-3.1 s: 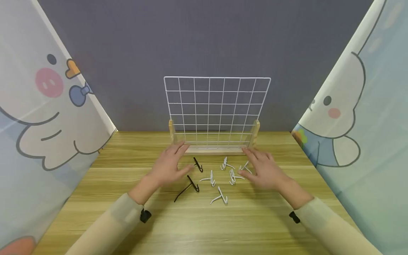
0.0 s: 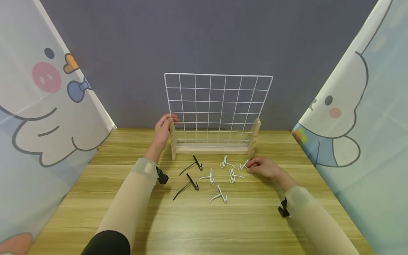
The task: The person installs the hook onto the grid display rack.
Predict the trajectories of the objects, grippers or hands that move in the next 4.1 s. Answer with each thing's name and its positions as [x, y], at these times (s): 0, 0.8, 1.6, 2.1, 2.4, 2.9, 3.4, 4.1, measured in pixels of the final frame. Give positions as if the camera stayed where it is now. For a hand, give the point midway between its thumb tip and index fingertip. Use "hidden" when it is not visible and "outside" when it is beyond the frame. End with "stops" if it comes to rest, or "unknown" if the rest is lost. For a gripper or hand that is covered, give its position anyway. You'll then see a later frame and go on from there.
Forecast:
white metal hook: [244, 166] [244, 166] [244, 165] [245, 164] [246, 160] [243, 153] [239, 145] [224, 130]
right hand: [249, 171] [249, 172] [249, 172] [251, 170] [250, 167] [248, 160] [242, 151] [226, 137]

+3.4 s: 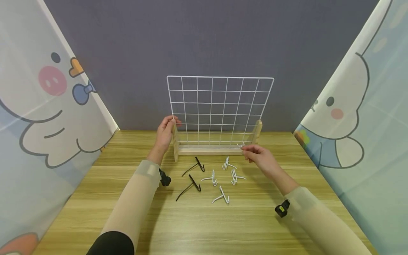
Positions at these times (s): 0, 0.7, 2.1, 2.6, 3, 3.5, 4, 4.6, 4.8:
white metal hook: [241, 146] [226, 131] [206, 107] [205, 105] [205, 107] stops
right hand: [244, 152] [228, 138] [204, 112] [203, 110] [203, 111] [203, 111] [209, 117] [224, 147] [232, 158]

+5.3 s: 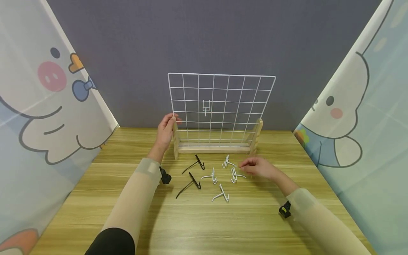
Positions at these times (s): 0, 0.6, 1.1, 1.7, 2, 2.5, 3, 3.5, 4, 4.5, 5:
white metal hook: [235, 175] [235, 175] [235, 175] [235, 176] [234, 175] [234, 175] [234, 175] [235, 174] [236, 169] [236, 161] [239, 145]
right hand: [242, 170] [240, 179] [240, 179] [239, 180] [240, 181] [238, 181] [238, 181] [240, 180] [241, 176] [241, 167] [243, 150]

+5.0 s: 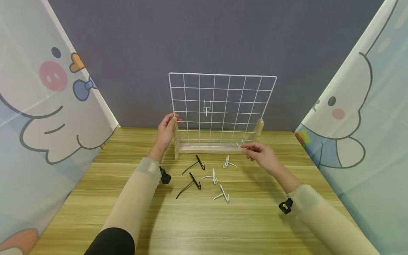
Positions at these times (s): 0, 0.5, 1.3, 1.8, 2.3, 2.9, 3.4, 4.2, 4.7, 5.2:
white metal hook: [240, 145] [244, 129] [246, 110] stops
right hand: [244, 150] [247, 132] [247, 113] [248, 109] [248, 109] [249, 109] [251, 110] [251, 132] [240, 152] [235, 164]

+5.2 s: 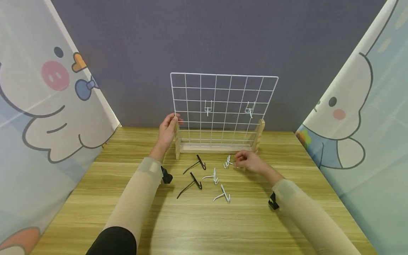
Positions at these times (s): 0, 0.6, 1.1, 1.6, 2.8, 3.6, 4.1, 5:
white metal hook: [228, 162] [228, 162] [228, 162] [228, 163] [228, 163] [228, 163] [230, 155] [227, 141]
right hand: [235, 164] [232, 166] [231, 166] [232, 167] [232, 168] [233, 168] [234, 162] [228, 146]

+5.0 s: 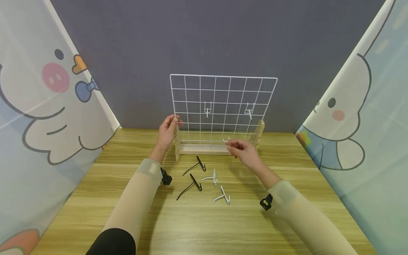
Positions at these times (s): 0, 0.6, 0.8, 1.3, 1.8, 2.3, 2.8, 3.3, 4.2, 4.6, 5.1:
white metal hook: [226, 142] [222, 117] [222, 108] [224, 96] [223, 94] [223, 95] stops
right hand: [228, 147] [222, 122] [221, 113] [222, 100] [220, 97] [222, 98] [221, 98] [222, 98] [230, 129] [227, 169] [226, 197]

